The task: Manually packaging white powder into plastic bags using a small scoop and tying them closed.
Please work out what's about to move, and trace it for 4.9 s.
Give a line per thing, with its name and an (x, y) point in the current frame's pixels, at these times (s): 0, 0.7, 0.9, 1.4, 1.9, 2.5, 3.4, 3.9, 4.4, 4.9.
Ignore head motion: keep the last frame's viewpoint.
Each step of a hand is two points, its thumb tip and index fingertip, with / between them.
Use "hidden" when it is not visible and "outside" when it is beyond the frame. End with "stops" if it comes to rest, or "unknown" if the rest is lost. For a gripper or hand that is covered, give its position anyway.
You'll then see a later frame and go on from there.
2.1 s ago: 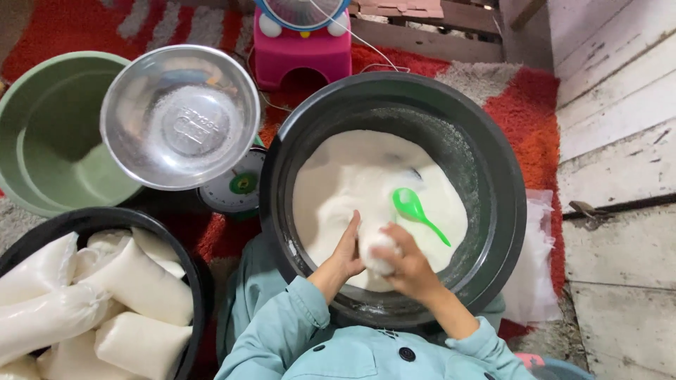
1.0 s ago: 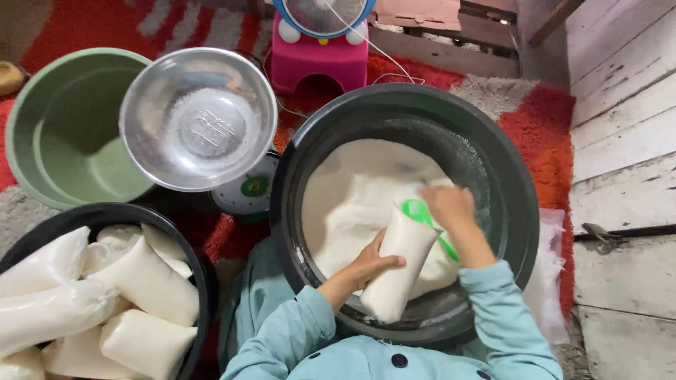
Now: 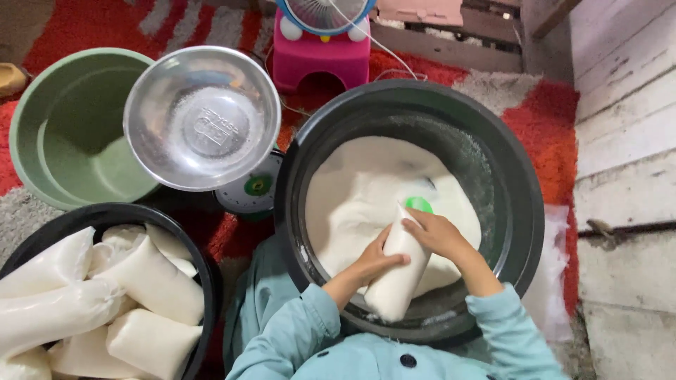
filled bag of white powder: (401, 264) (402, 267) (403, 257) (183, 264) (90, 340) hidden hidden hidden hidden hidden
clear plastic bag: hidden hidden hidden hidden hidden hidden (546, 292) (540, 241) (450, 230) (398, 229)
left hand: (414, 257)/(399, 223) (419, 266)/(404, 228) (416, 253)/(400, 219) (173, 280)/(145, 267) (47, 373)/outside (360, 209)/(362, 186) (356, 220)/(362, 213) (403, 212)/(404, 205) (406, 215)/(415, 222) (394, 212)/(392, 207)
right hand: (406, 223)/(405, 213) (416, 235)/(417, 220) (440, 214)/(442, 199) (444, 236)/(444, 223) (431, 237)/(430, 228) (587, 313)/(597, 302) (541, 319)/(542, 322) (572, 261)/(574, 263) (504, 243)/(503, 241) (408, 223)/(413, 207)

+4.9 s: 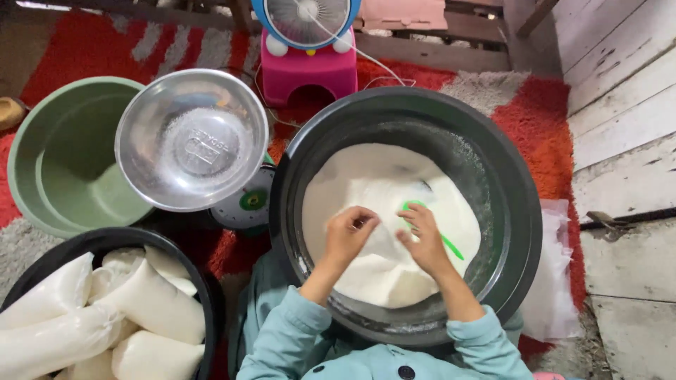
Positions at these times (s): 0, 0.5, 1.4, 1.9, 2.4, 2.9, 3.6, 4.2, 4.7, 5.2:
green plastic scoop: (419, 214) (419, 214) (415, 190) (356, 194) (375, 184) (418, 191) (419, 204) (404, 204) (392, 163) (389, 170)
clear plastic bag: (384, 239) (379, 256) (351, 231) (355, 227) (359, 222) (393, 222) (399, 227) (394, 227) (386, 222) (383, 220)
left hand: (378, 222)/(375, 217) (369, 246)/(369, 247) (340, 234)/(349, 220) (343, 240)/(354, 218) (348, 241)/(353, 219) (380, 226)/(373, 197) (391, 234)/(379, 200) (388, 234)/(376, 201) (375, 234)/(377, 197) (363, 236)/(373, 199)
right hand: (394, 231)/(398, 215) (394, 256)/(387, 238) (436, 210)/(434, 202) (373, 196)/(376, 198) (400, 211)/(395, 203) (440, 231)/(437, 215) (425, 253)/(433, 229) (418, 245)/(422, 219) (396, 208)/(399, 204) (400, 217)/(398, 209)

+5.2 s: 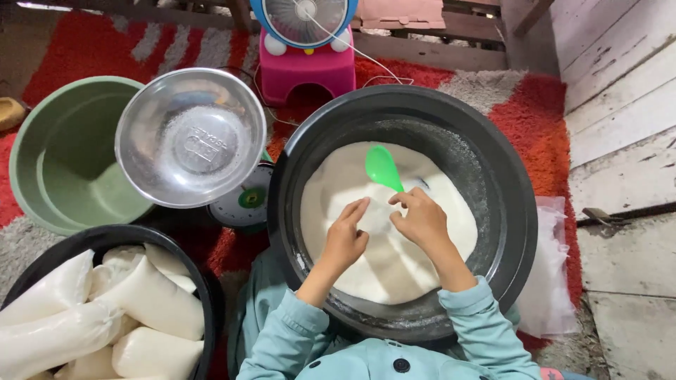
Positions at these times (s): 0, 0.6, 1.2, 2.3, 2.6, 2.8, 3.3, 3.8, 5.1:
green plastic scoop: (383, 169) (418, 174) (348, 195) (407, 201) (408, 200) (406, 202) (429, 214) (395, 256) (397, 211)
clear plastic bag: (378, 220) (353, 226) (352, 223) (393, 229) (391, 227) (391, 227) (380, 227) (370, 230) (376, 228)
left hand: (358, 236)/(368, 198) (337, 238)/(341, 196) (338, 237)/(340, 196) (382, 233)/(369, 197) (380, 235)/(368, 197) (379, 236)/(366, 198) (367, 239)/(356, 202) (358, 241)/(356, 205) (365, 240)/(361, 202)
right hand: (396, 217)/(393, 208) (430, 199)/(433, 183) (365, 204)/(363, 200) (429, 242)/(428, 223) (422, 247)/(423, 227) (417, 249)/(419, 226) (444, 239)/(444, 226) (410, 262)/(402, 257) (423, 254)/(419, 234)

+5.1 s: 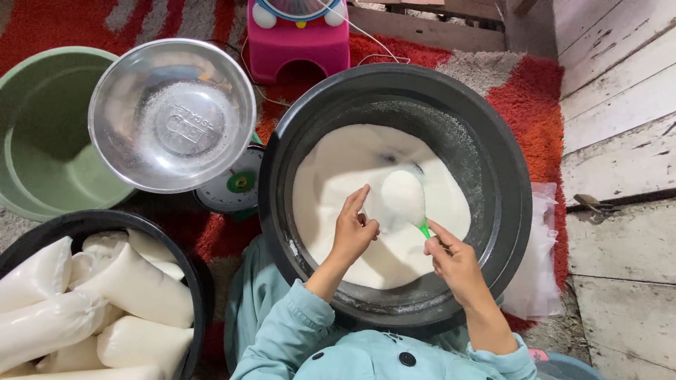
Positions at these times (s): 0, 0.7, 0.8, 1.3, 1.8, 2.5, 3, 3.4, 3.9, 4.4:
green plastic scoop: (405, 196) (400, 196) (400, 194) (391, 198) (413, 163) (345, 179) (399, 173) (400, 200) (397, 198) (394, 195)
clear plastic bag: (382, 213) (383, 212) (384, 211) (379, 212) (373, 211) (366, 214) (377, 208) (383, 219) stops
left hand: (370, 225)/(367, 186) (370, 226)/(365, 186) (369, 225)/(364, 186) (368, 224)/(363, 184) (360, 228)/(355, 189) (357, 234)/(356, 195) (363, 227)/(358, 187) (369, 233)/(364, 193) stops
right hand: (430, 241)/(426, 221) (419, 240)/(420, 220) (418, 239)/(420, 218) (413, 238)/(412, 215) (426, 192)/(428, 177) (368, 188)/(363, 183) (423, 210)/(418, 196) (425, 237)/(424, 220) (416, 242)/(417, 222) (412, 239)/(414, 220)

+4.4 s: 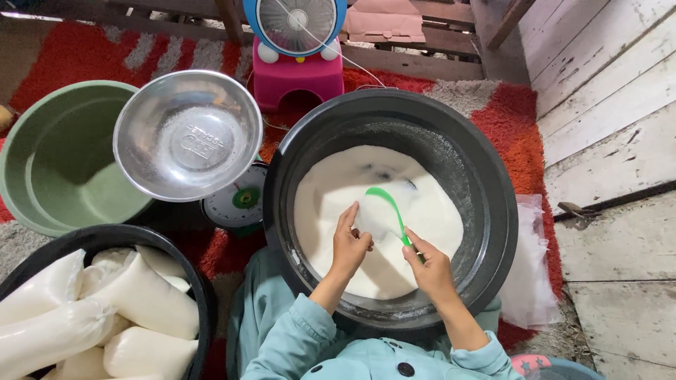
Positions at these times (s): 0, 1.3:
green plastic scoop: (387, 206) (368, 182)
right hand: (405, 247)/(406, 229) (383, 219)/(385, 212)

